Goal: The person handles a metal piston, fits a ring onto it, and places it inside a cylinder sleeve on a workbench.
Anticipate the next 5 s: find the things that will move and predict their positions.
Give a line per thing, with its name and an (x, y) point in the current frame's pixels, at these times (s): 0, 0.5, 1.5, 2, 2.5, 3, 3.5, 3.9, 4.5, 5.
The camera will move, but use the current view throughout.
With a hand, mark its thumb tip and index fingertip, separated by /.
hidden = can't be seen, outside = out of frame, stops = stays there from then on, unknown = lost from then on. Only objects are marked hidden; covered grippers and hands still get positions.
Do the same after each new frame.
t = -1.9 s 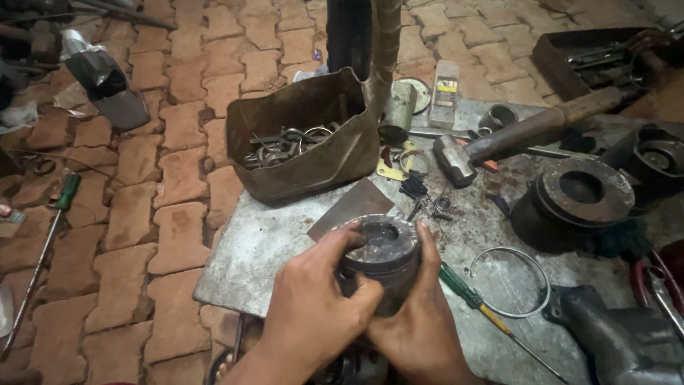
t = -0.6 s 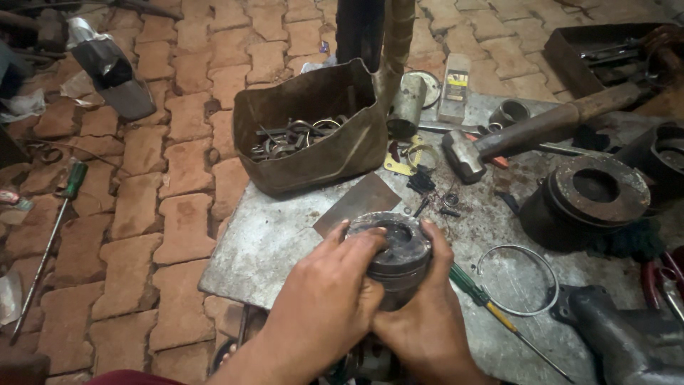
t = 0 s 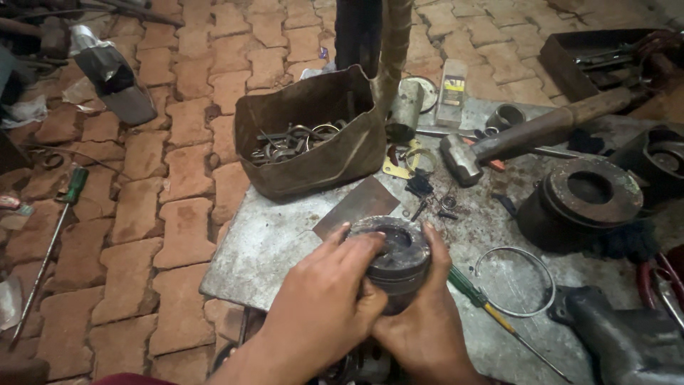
dark metal piston with rings: (389, 262) (393, 262) (391, 268) (392, 267) (389, 283) (385, 289) (385, 292) (390, 297) (393, 289) (393, 290)
left hand: (374, 287)/(378, 240) (371, 288)/(371, 245) (361, 290)/(362, 238) (346, 274)/(347, 231) (349, 262)/(345, 227) (345, 264)/(337, 247) (345, 269)/(338, 255) (347, 274)/(344, 256) (354, 291)/(357, 260) (352, 271)/(348, 260)
right hand: (363, 299)/(433, 226) (370, 297)/(438, 222) (363, 313)/(430, 242) (361, 305)/(429, 231) (371, 300)/(414, 235) (375, 299)/(398, 247) (380, 295)/(392, 250) (384, 306)/(400, 253) (384, 301)/(406, 240) (384, 299)/(410, 238)

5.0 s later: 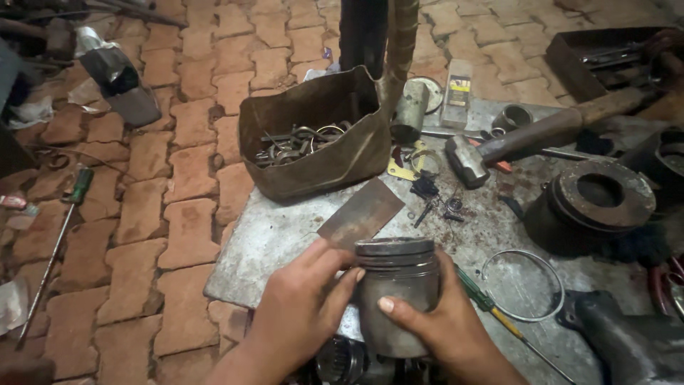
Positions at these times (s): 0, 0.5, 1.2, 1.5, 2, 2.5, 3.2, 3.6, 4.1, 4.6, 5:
left hand: (357, 276)/(353, 265) (362, 270)/(366, 249) (375, 288)/(364, 251) (384, 297)/(377, 253) (394, 315)/(367, 231) (395, 344)/(369, 238) (392, 338)/(378, 274) (389, 341)/(378, 278) (386, 341)/(379, 278) (381, 337)/(381, 280) (383, 342)/(381, 285)
right hand: (389, 304)/(415, 242) (390, 310)/(425, 239) (398, 297)/(414, 241) (407, 291)/(404, 255) (408, 312)/(416, 234) (410, 332)/(418, 240) (404, 331)/(422, 256) (403, 336)/(420, 264) (406, 335)/(431, 262) (408, 337)/(432, 262) (409, 337)/(436, 263)

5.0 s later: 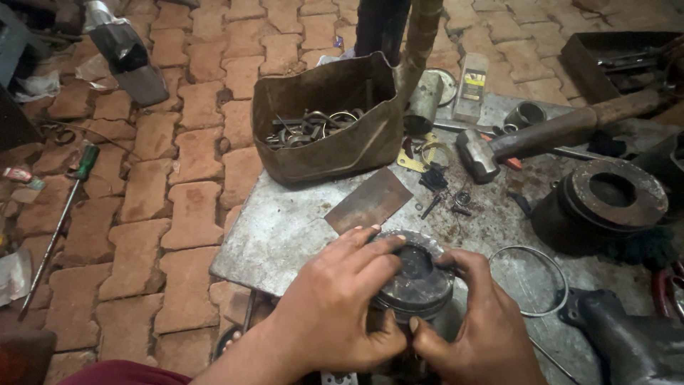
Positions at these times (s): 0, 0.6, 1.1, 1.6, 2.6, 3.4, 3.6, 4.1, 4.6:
dark metal piston with rings: (411, 283) (411, 284) (413, 283) (416, 288) (406, 314) (410, 309) stops
left hand: (393, 321)/(393, 265) (393, 318)/(398, 263) (390, 318)/(397, 264) (399, 332)/(397, 269) (385, 368)/(360, 263) (393, 357)/(379, 253) (393, 351)/(385, 251) (401, 361)/(397, 249) (407, 355)/(393, 250)
right hand: (415, 319)/(445, 248) (418, 322)/(450, 251) (417, 320)/(450, 262) (422, 335)/(445, 249) (438, 347)/(443, 292) (416, 367)/(455, 289) (417, 365)/(455, 291) (432, 337)/(450, 299) (428, 341)/(448, 306)

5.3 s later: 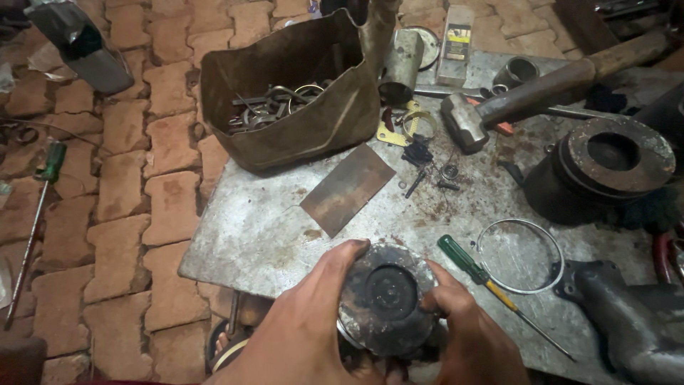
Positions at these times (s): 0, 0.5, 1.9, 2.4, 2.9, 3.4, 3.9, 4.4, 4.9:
left hand: (381, 365)/(354, 246) (359, 366)/(328, 245) (356, 353)/(311, 247) (368, 363)/(358, 274) (371, 365)/(369, 304) (374, 363)/(372, 304) (372, 371)/(370, 291) (359, 362)/(364, 291) (355, 358)/(349, 262)
right hand: (395, 345)/(437, 292) (394, 359)/(435, 288) (400, 361)/(412, 290) (389, 359)/(405, 294) (389, 359)/(407, 294) (375, 361)/(409, 295) (386, 362)/(414, 286) (372, 359)/(422, 280) (377, 360)/(426, 280)

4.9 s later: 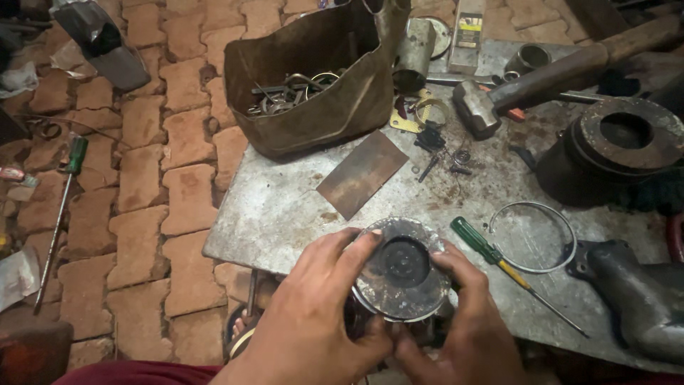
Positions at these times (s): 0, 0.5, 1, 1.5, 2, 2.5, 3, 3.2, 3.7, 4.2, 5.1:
dark metal piston with rings: (400, 275) (400, 275) (400, 274) (403, 257) (404, 257) (409, 277) (409, 273) (411, 272) (406, 268) (410, 271) (412, 273)
left hand: (379, 327)/(372, 235) (382, 336)/(380, 240) (378, 319)/(356, 232) (378, 295)/(354, 214) (379, 297)/(357, 215) (406, 332)/(368, 225) (398, 326)/(363, 222) (365, 313)/(353, 244) (395, 324)/(364, 227) (397, 327)/(377, 244) (395, 330)/(387, 250)
right hand: (398, 333)/(445, 256) (401, 335)/(439, 258) (412, 330)/(438, 236) (423, 298)/(438, 205) (422, 303)/(436, 206) (422, 330)/(444, 234) (426, 329)/(452, 243) (474, 295)/(485, 256) (421, 330)/(447, 236) (423, 327)/(442, 249) (423, 326)/(439, 262)

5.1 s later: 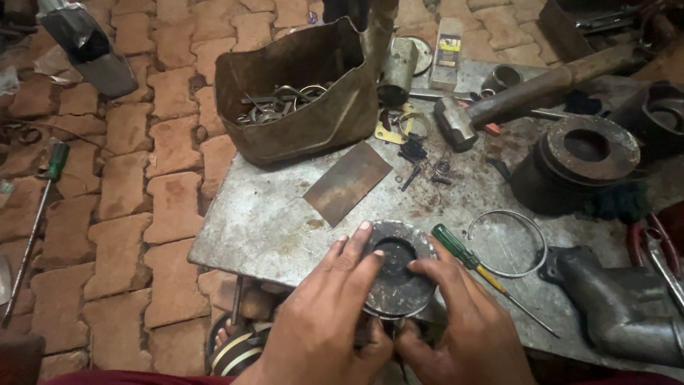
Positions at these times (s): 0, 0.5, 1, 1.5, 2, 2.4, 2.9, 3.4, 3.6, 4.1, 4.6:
left hand: (378, 326)/(371, 250) (377, 329)/(380, 268) (373, 321)/(377, 264) (370, 323)/(374, 265) (375, 324)/(376, 268) (382, 332)/(379, 268) (381, 337)/(380, 271) (376, 336)/(375, 273) (373, 332)/(372, 269) (362, 319)/(353, 253) (350, 265)/(339, 255)
right hand: (405, 324)/(419, 263) (403, 327)/(409, 269) (404, 324)/(400, 266) (399, 321)/(396, 265) (399, 327)/(401, 270) (397, 326)/(402, 266) (392, 324)/(404, 261) (379, 318)/(399, 257) (374, 315)/(397, 257) (402, 322)/(405, 253) (418, 256)/(414, 242)

